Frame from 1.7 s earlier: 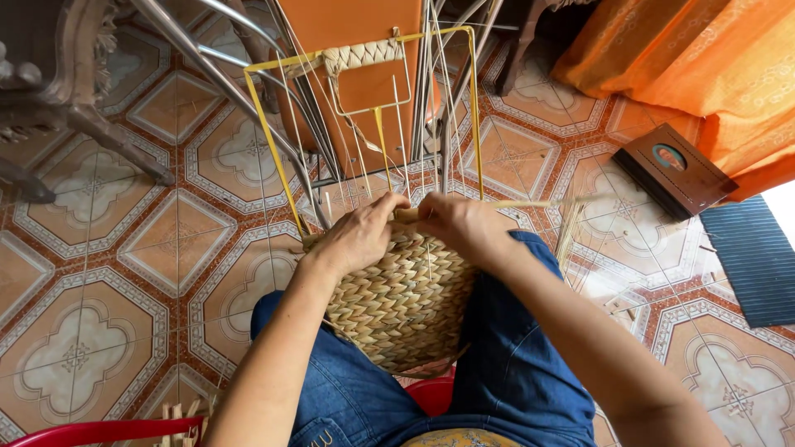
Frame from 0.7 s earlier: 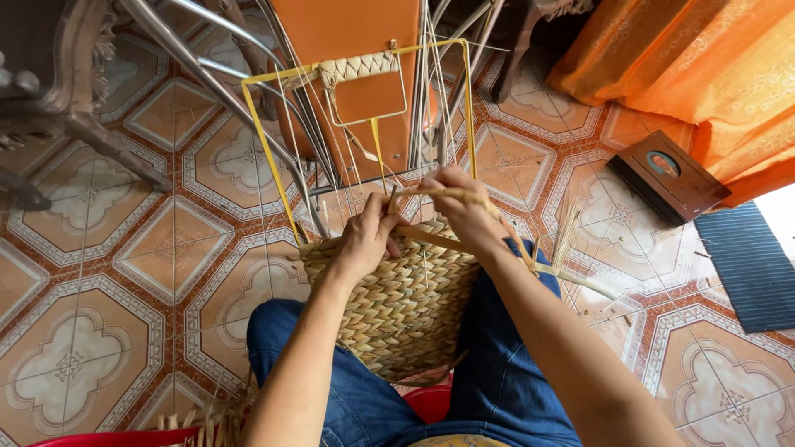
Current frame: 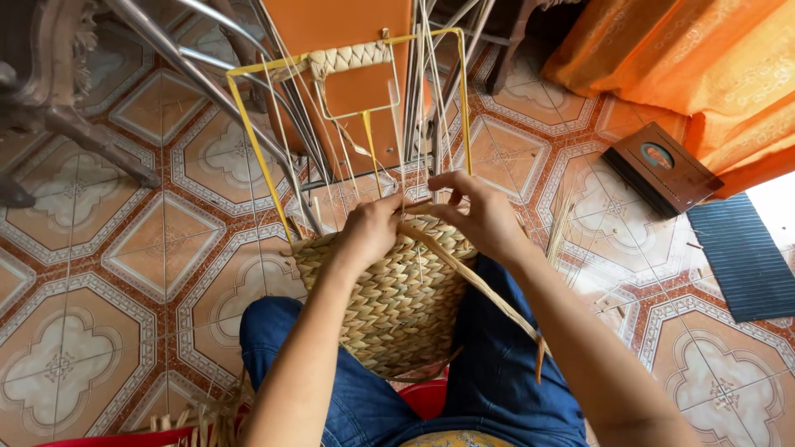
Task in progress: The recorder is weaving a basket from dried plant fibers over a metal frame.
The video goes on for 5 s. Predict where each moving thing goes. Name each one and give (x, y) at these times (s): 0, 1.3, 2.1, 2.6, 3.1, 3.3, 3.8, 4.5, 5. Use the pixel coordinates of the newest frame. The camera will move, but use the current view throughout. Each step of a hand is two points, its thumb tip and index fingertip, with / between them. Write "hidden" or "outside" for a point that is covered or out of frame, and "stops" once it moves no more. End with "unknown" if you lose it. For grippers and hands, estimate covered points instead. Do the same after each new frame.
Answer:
tan dried fiber strand: (470, 278) (488, 209) (442, 217) (526, 260) (442, 211) (468, 194) (451, 230) (472, 235) (452, 215)
pale dried fiber strand: (420, 202) (432, 231) (498, 256) (509, 206) (493, 191) (511, 211) (499, 139) (454, 210) (588, 247)
left hand: (400, 212)/(408, 208) (405, 210)/(405, 207) (416, 205)/(419, 208) (419, 201)/(413, 191) (417, 201)/(416, 207) (420, 204)/(415, 205) (419, 202)/(417, 201) (424, 195)/(428, 199) (444, 221)/(433, 185)
right hand: (432, 207)/(432, 189) (425, 188)/(423, 179) (461, 219)/(469, 209) (430, 235)/(441, 225) (451, 200)/(456, 189) (449, 209)/(448, 200) (489, 180)/(477, 185) (469, 211)/(475, 204) (476, 222)/(479, 214)

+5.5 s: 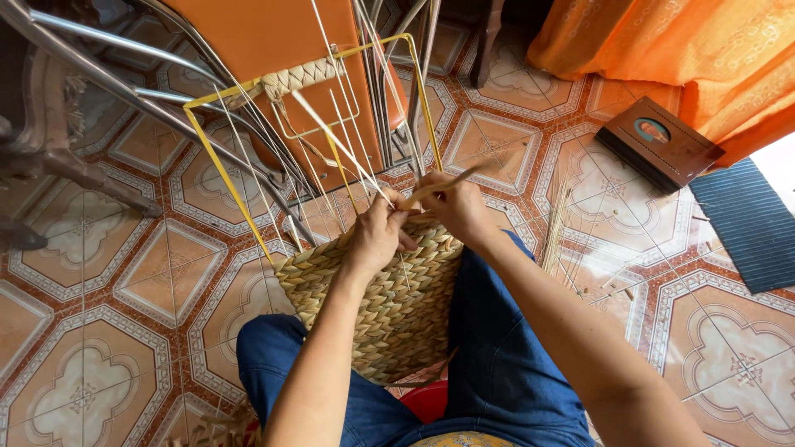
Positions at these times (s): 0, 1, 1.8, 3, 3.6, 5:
woven basket on yellow metal frame: (370, 263) (369, 261) (364, 258) (362, 255) (363, 250) (364, 246)
tan dried fiber strand: (453, 180) (459, 202) (509, 193) (457, 215) (449, 205) (496, 168)
pale dried fiber strand: (422, 220) (434, 223) (492, 150) (446, 199) hidden (452, 205)
left hand: (404, 208)/(403, 206) (395, 200)/(393, 194) (419, 198)/(412, 199) (427, 196)/(430, 192) (433, 204)/(416, 167) (424, 189)/(419, 181)
right hand: (425, 195)/(426, 191) (455, 210)/(470, 202) (436, 196)/(432, 190) (454, 198)/(455, 186) (467, 214)/(467, 204) (480, 173)/(474, 172)

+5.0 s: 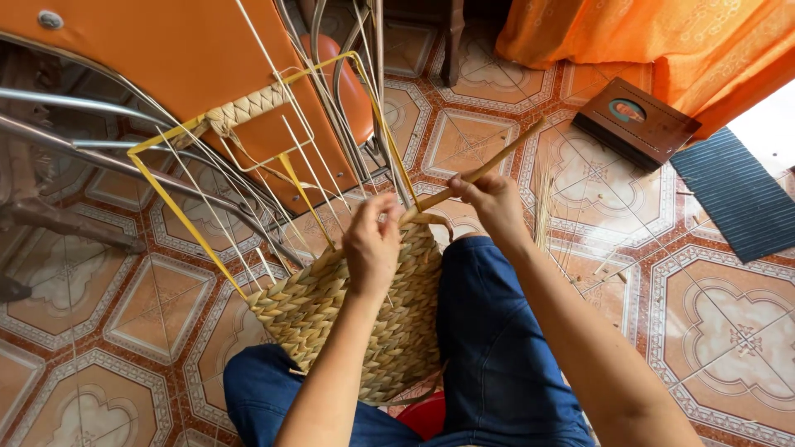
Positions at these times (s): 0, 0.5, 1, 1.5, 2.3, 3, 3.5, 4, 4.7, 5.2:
woven basket on yellow metal frame: (343, 271) (340, 272) (340, 272) (340, 276) (345, 272) (350, 274) (344, 282) (348, 285) (344, 301) (346, 299)
tan dried fiber strand: (472, 176) (416, 207) (419, 211) (416, 217) (409, 229) (414, 256) (415, 260) (413, 255) (406, 285) (407, 279)
pale dried fiber strand: (429, 220) (374, 194) (376, 197) (378, 200) (361, 200) (350, 224) (378, 235) (370, 234) (364, 262) (378, 253)
left hand: (398, 206)/(392, 198) (404, 196)/(410, 198) (402, 200)/(394, 197) (404, 210)/(387, 208) (397, 225)/(397, 215) (397, 222)/(384, 208) (358, 263)/(359, 238) (358, 282)/(352, 242) (343, 283)/(344, 274) (377, 283)/(354, 261)
right hand: (456, 183)/(450, 182) (433, 213)/(432, 206) (419, 209)/(410, 198) (418, 216)/(410, 201) (410, 206)/(409, 197) (412, 207)/(405, 199) (407, 201)/(411, 198) (402, 200)/(406, 198) (397, 223)/(399, 222) (397, 223)/(395, 220)

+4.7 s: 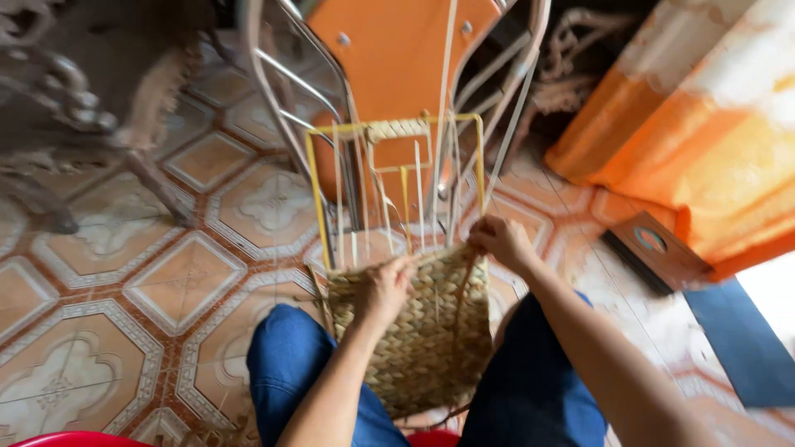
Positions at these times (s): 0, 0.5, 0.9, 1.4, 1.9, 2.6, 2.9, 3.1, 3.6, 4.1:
woven basket on yellow metal frame: (405, 286) (410, 283) (422, 271) (423, 274) (428, 272) stops
tan dried fiber strand: (463, 292) (470, 285) (472, 255) (445, 175) (476, 215) (388, 231) (382, 239) (377, 245) (450, 241) (465, 251)
pale dried fiber strand: (435, 257) (452, 252) hidden hidden hidden hidden (457, 234) (449, 215) hidden hidden
left hand: (414, 267)/(416, 260) (451, 275)/(437, 249) (457, 259)/(461, 244) (473, 235)/(479, 224) (483, 248)/(488, 235) (463, 263)/(465, 238) (462, 245)/(453, 237) (473, 242)/(464, 237) (487, 253)/(486, 249) (466, 274)/(455, 252)
right hand: (475, 233)/(476, 233) (479, 231)/(477, 228) (499, 245)/(495, 225) (493, 237)/(491, 229) (485, 239)/(485, 234) (500, 230)/(499, 220) (477, 245)/(475, 235) (477, 240)/(478, 231) (481, 239)/(482, 241) (480, 237)/(483, 231)

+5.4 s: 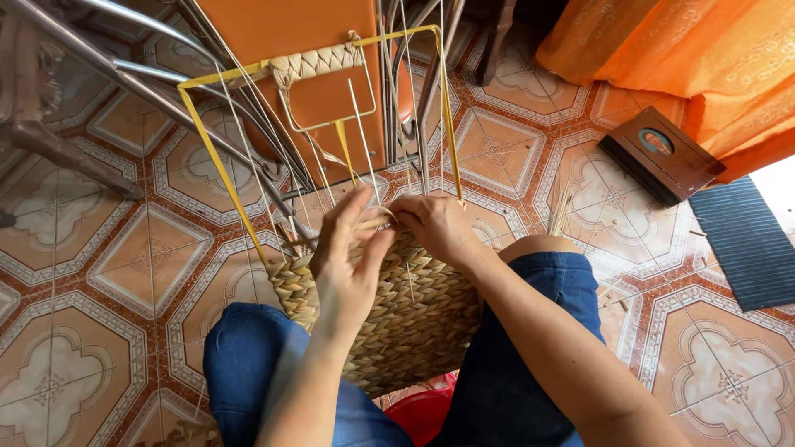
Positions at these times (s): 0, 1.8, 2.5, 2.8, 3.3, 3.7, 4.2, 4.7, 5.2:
tan dried fiber strand: (379, 221) (384, 248) (380, 251) (385, 241) (391, 230) (388, 235) (387, 255) hidden hidden
long dried fiber strand: hidden (161, 446) (281, 278) (277, 274) (273, 282) (272, 283) (280, 280) (265, 290) (274, 291)
left hand: (371, 228)/(370, 194) outside (368, 227)/(364, 222) (370, 216)/(362, 218) (389, 219)/(384, 214) (389, 216)/(382, 215) (396, 220)/(386, 216) (354, 231)/(356, 221) (379, 216)/(378, 213)
right hand: (395, 213)/(393, 206) (403, 207)/(407, 203) (405, 208)/(411, 205) (410, 219)/(412, 206) (409, 218)/(409, 208) (410, 221)/(410, 212) (402, 208)/(402, 203) (381, 224)/(377, 205) (391, 205)/(390, 199)

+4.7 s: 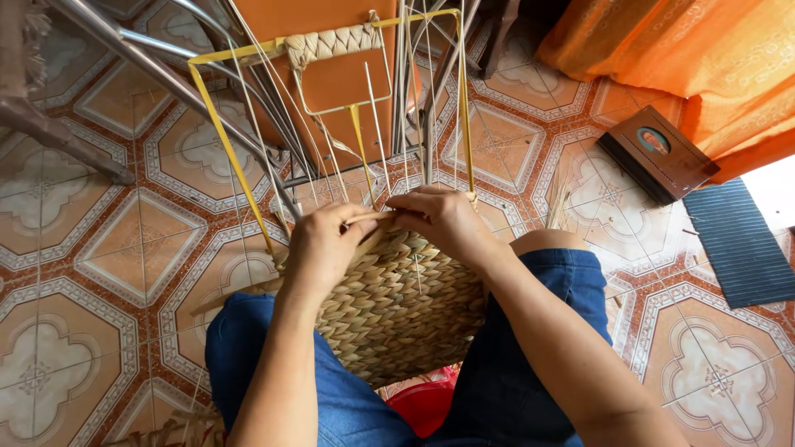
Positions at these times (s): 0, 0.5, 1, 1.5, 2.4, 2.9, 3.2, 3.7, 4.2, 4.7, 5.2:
long dried fiber strand: (276, 283) (283, 284) (279, 286) (346, 220) (359, 121) (339, 178) (319, 202) (225, 313) (249, 263) (247, 267) (263, 278)
left hand: (368, 224)/(370, 214) (393, 209)/(391, 206) (391, 239)/(365, 198) (352, 228)/(342, 219) (366, 185)/(352, 163) (296, 233)/(305, 221) (313, 251)/(318, 253) (367, 281)/(351, 264) (356, 236)/(348, 225) (356, 230)/(346, 224) (369, 231)/(366, 225)
right hand: (396, 218)/(392, 198) (404, 199)/(403, 192) (388, 204)/(393, 199) (378, 222)/(375, 210) (378, 203)/(380, 203) (387, 195)/(380, 185) (385, 197)/(378, 186) (382, 196)/(376, 184) (391, 192)/(383, 184) (361, 215)/(362, 206) (366, 216)/(363, 206)

